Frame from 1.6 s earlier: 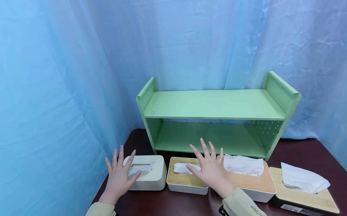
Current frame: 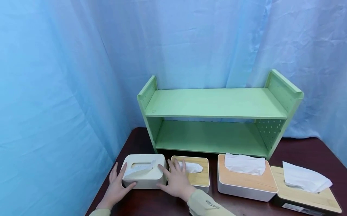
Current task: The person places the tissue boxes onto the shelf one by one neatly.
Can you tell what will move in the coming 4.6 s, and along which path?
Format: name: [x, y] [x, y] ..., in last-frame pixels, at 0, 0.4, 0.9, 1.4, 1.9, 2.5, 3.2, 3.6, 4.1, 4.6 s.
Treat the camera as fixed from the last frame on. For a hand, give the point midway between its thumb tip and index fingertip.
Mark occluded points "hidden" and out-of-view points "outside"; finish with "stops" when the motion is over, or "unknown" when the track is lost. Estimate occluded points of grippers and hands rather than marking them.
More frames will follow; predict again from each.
all-white tissue box: [144, 171] [143, 171] [143, 171] [139, 163] [145, 160] [162, 157] [186, 153] [194, 151] [195, 139] [190, 126]
left hand: [136, 170] [136, 171] [135, 170] [131, 166] [136, 164] [150, 161] [170, 157] [176, 154] [173, 143] [168, 131]
right hand: [161, 173] [157, 175] [158, 178] [155, 169] [163, 165] [180, 163] [204, 160] [213, 158] [214, 147] [211, 134]

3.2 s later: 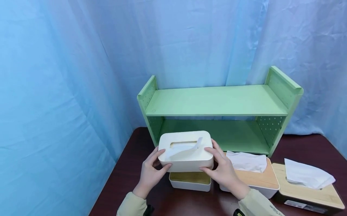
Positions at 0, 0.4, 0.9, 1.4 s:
all-white tissue box: [186, 151] [193, 149] [193, 137] [188, 124]
left hand: [171, 156] [177, 153] [174, 142] [168, 129]
right hand: [205, 158] [213, 156] [214, 145] [211, 132]

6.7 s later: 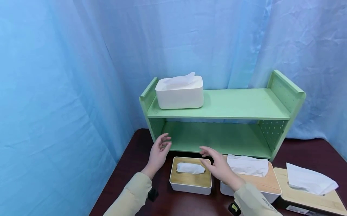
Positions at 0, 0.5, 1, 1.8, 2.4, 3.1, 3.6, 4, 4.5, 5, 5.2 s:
white tissue box with bamboo lid: [191, 175] [191, 175] [191, 175] [190, 175] [190, 175] [189, 174] [187, 170] [185, 165] [188, 158] [200, 153] [205, 150]
left hand: [173, 137] [178, 148] [177, 158] [182, 174] [182, 174] [180, 173] [179, 168] [176, 164] [178, 159] [188, 153] [191, 151]
right hand: [202, 153] [206, 161] [202, 166] [199, 177] [201, 177] [200, 176] [198, 171] [197, 166] [199, 159] [212, 152] [218, 150]

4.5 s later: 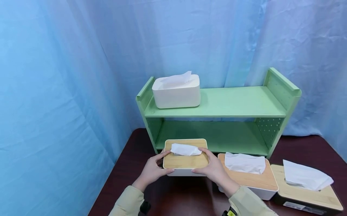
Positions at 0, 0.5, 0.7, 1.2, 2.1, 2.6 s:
white tissue box with bamboo lid: [186, 157] [198, 152] [202, 149] [213, 144] [232, 127] [232, 119]
left hand: [176, 158] [186, 152] [189, 150] [197, 145] [213, 128] [214, 122]
right hand: [197, 158] [210, 151] [216, 149] [228, 144] [249, 128] [251, 120]

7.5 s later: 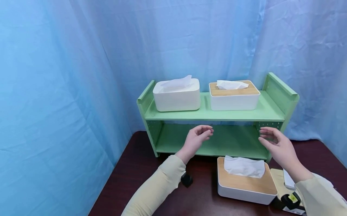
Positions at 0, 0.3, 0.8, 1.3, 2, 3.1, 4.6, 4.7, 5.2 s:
white tissue box with orange wood lid: [247, 180] [247, 180] [247, 180] [247, 180] [246, 180] [245, 180] [225, 176] [222, 176] [207, 172]
left hand: [215, 129] [215, 137] [215, 149] [223, 161] [232, 175] [230, 177] [211, 174] [208, 174] [194, 172]
right hand: [261, 132] [261, 144] [261, 161] [263, 171] [265, 175] [259, 180] [237, 179] [234, 179] [219, 176]

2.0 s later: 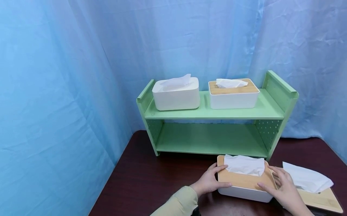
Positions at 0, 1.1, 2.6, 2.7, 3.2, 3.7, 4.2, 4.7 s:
white tissue box with orange wood lid: [246, 178] [245, 178] [225, 174] [222, 174] [206, 171] [194, 168] [188, 159] [186, 152]
left hand: [232, 174] [230, 176] [211, 172] [208, 172] [194, 170] [182, 167] [176, 159] [175, 153]
right hand: [265, 173] [259, 179] [237, 177] [234, 177] [219, 174] [208, 171] [203, 162] [200, 155]

